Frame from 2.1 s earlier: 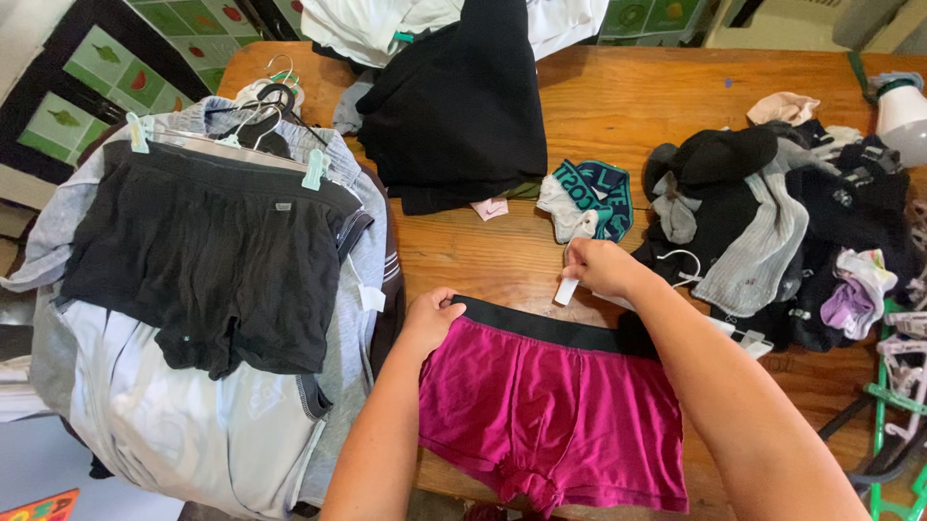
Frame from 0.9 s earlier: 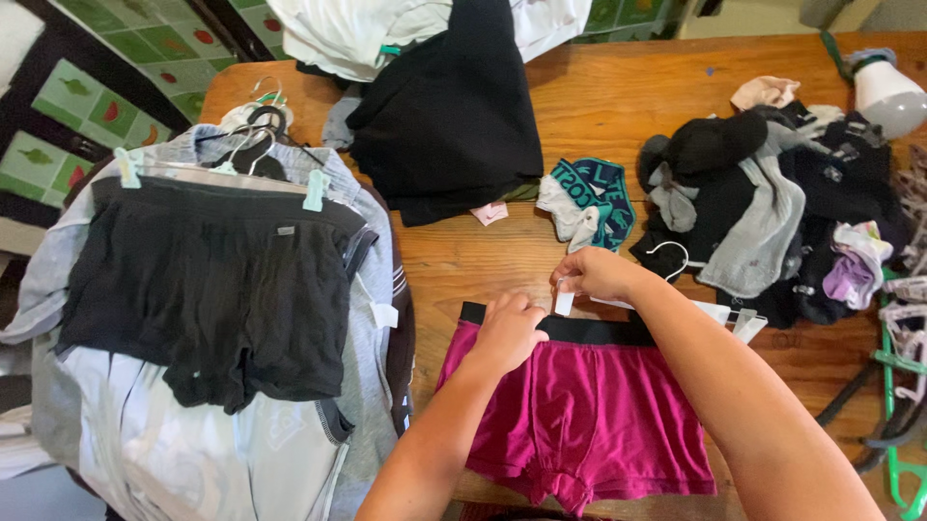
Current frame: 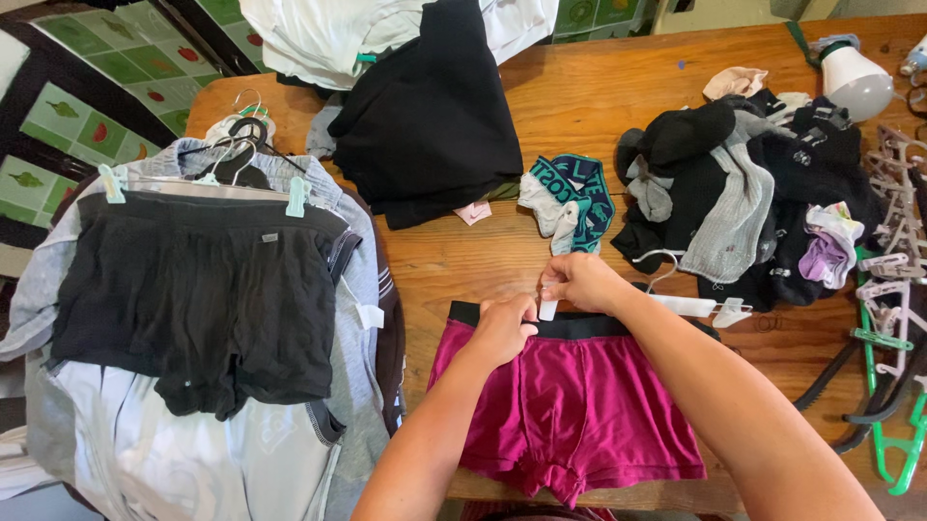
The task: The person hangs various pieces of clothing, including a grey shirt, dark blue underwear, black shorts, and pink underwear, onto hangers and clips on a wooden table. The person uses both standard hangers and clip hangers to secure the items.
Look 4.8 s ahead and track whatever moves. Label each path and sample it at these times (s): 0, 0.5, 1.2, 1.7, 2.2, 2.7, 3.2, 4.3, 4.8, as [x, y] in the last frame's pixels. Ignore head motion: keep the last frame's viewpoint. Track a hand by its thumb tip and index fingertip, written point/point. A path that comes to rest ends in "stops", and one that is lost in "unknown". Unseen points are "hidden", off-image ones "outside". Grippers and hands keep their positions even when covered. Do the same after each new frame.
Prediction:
magenta boxer briefs: [562, 397] [564, 400] [580, 405] [625, 420] [647, 430] [607, 423] [533, 390] [549, 411] [549, 411]
white clip hanger: [645, 302] [644, 301] [644, 307] [661, 316] [636, 311] [550, 282] [510, 279] [512, 291] [539, 312]
grey briefs with teal waistband: [568, 201] [568, 201] [568, 201] [568, 201] [568, 201] [568, 201] [568, 201] [580, 194] [654, 249]
left hand: [536, 331]/[530, 320] [535, 328]/[527, 317] [548, 327]/[541, 300] [566, 333]/[563, 314] [528, 338]/[532, 313] [456, 334]/[459, 300] [445, 317]/[447, 299] [555, 279]/[560, 255] [676, 264]/[684, 219]
right hand: [545, 297]/[547, 284] [543, 309]/[545, 295] [541, 309]/[544, 298] [662, 313]/[658, 295] [754, 318]/[757, 292] [600, 357]/[559, 366] [670, 267]/[666, 260] [624, 217]/[630, 210] [697, 264]/[705, 255]

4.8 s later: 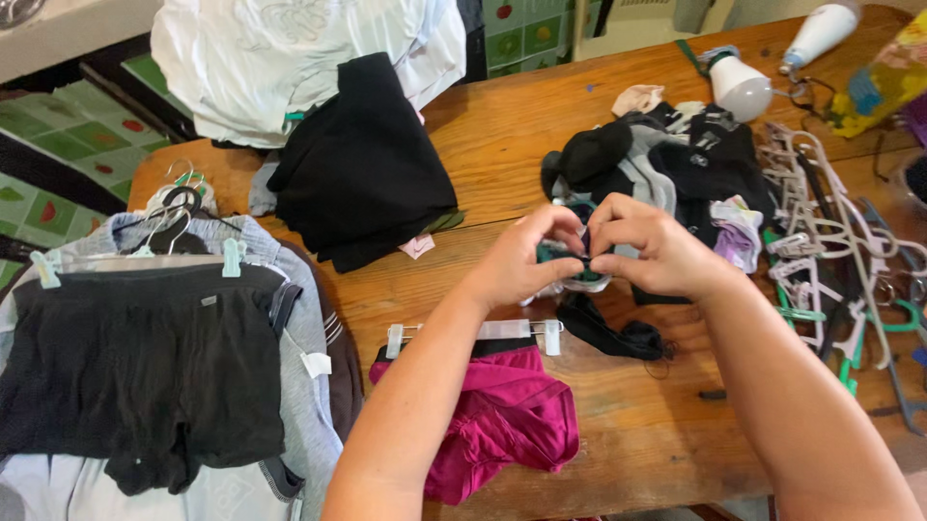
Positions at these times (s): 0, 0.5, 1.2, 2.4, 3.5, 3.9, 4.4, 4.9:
magenta boxer briefs: [490, 415] [490, 415] [490, 415] [490, 415] [490, 415] [490, 415] [425, 415] [455, 408]
white clip hanger: [478, 330] [478, 330] [478, 330] [465, 325] [472, 343] [483, 334] [475, 329] [478, 301]
grey briefs with teal waistband: [568, 260] [688, 340] [656, 451] [581, 417] [586, 411] [584, 413] [583, 420] [587, 400]
left hand: [580, 273]/[581, 232] [554, 374]/[550, 358] [543, 440]/[531, 424] [554, 315]/[552, 303] [575, 321]/[567, 317] [574, 332]/[572, 312] [500, 365]/[503, 350] [431, 364]/[368, 340]
right hand: [594, 272]/[599, 263] [827, 258]/[817, 264] [821, 402]/[817, 401] [581, 357]/[576, 348] [586, 335]/[583, 330] [585, 310]/[577, 302] [522, 343]/[516, 321] [540, 312]/[531, 289]

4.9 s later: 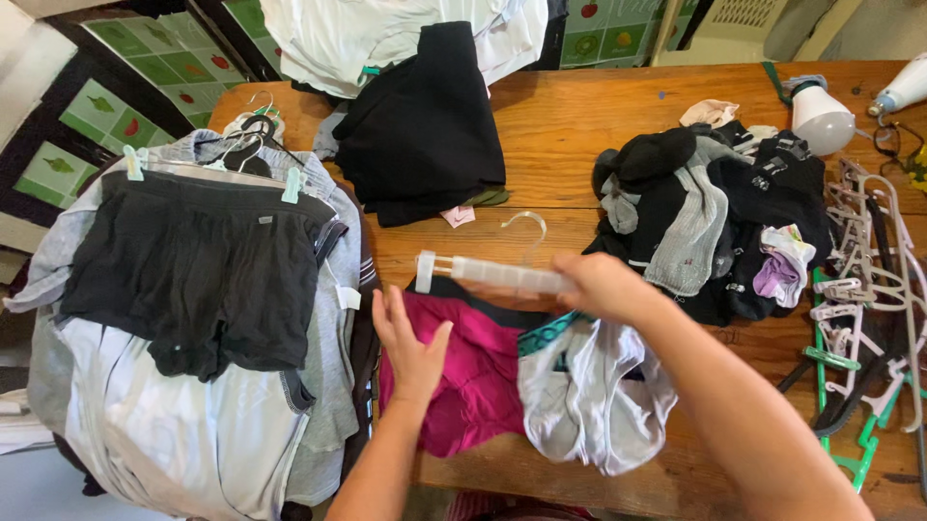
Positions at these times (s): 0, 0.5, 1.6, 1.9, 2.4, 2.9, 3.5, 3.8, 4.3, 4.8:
magenta boxer briefs: [466, 365] [464, 334] outside outside [132, 314] [145, 291] stops
white clip hanger: [507, 275] [511, 269] outside outside [82, 183] [187, 147] [203, 175] stops
grey briefs with teal waistband: [594, 388] [590, 366] outside outside [189, 349] [272, 295] [273, 310] stops
purple and white underwear: [782, 265] [782, 265] [782, 265] [782, 265] [782, 265] [782, 265] [782, 265] [782, 265] [784, 266] [667, 340]
left hand: [450, 325]/[396, 288] [405, 314]/[387, 269] outside outside outside [229, 307]/[172, 244] [315, 319]/[288, 272] [417, 341]/[413, 305] [518, 350]/[522, 325] [666, 310]/[687, 255]
right hand: [564, 298]/[560, 275] [566, 295]/[573, 286] outside outside [112, 206]/[98, 195] [233, 157]/[230, 142] [503, 251]/[504, 238] [699, 293]/[709, 282] [778, 290]/[782, 285] [723, 300]/[702, 282]

